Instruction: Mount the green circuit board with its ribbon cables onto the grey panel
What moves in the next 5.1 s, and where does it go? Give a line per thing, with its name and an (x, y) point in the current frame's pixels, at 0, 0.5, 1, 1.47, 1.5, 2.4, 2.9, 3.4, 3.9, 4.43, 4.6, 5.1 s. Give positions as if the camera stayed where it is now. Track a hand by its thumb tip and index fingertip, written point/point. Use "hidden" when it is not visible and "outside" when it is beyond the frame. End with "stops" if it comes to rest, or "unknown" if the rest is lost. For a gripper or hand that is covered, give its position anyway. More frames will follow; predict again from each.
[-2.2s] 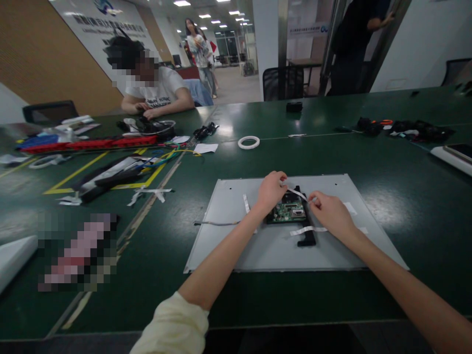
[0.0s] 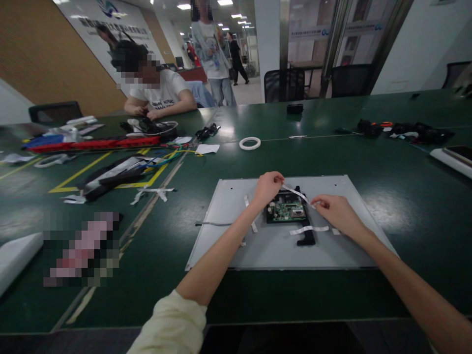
left hand: (277, 182)/(284, 182) (286, 183)/(294, 185) (291, 208)/(299, 209) (290, 207)/(296, 208) (290, 207)/(297, 208) (297, 205)/(303, 205) (312, 230)/(313, 233) (309, 229)/(311, 235) (302, 230)/(304, 236) (299, 231)/(298, 237) stops
right hand: (318, 206)/(311, 206) (319, 207)/(315, 208) (315, 227)/(312, 226) (314, 232)/(317, 230) (314, 232)/(317, 230) (317, 216)/(312, 212) (315, 221)/(309, 218) (314, 228)/(312, 231) (319, 228)/(318, 233) (319, 230)/(317, 233) (319, 230)/(317, 231) (317, 229)/(315, 229)

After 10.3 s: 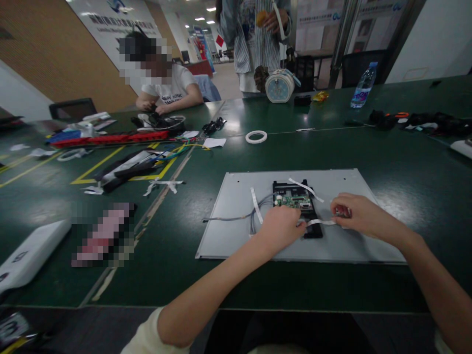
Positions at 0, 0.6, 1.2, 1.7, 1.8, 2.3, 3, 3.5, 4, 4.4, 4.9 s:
left hand: (304, 223)/(295, 224) (303, 224)/(305, 228) (248, 185)/(248, 181) (252, 190)/(252, 188) (253, 188)/(253, 186) (255, 187)/(257, 175) (254, 194)/(257, 182) (259, 192)/(264, 183) (257, 188)/(260, 179) (260, 198)/(259, 198) (250, 185)/(250, 187)
right hand: (335, 219)/(335, 218) (333, 224)/(327, 228) (329, 208)/(321, 206) (319, 219)/(305, 213) (318, 219)/(304, 212) (277, 220)/(257, 213) (261, 228)/(255, 226) (262, 227)/(254, 224) (262, 233)/(254, 229) (262, 237)/(253, 231) (255, 269)/(241, 239)

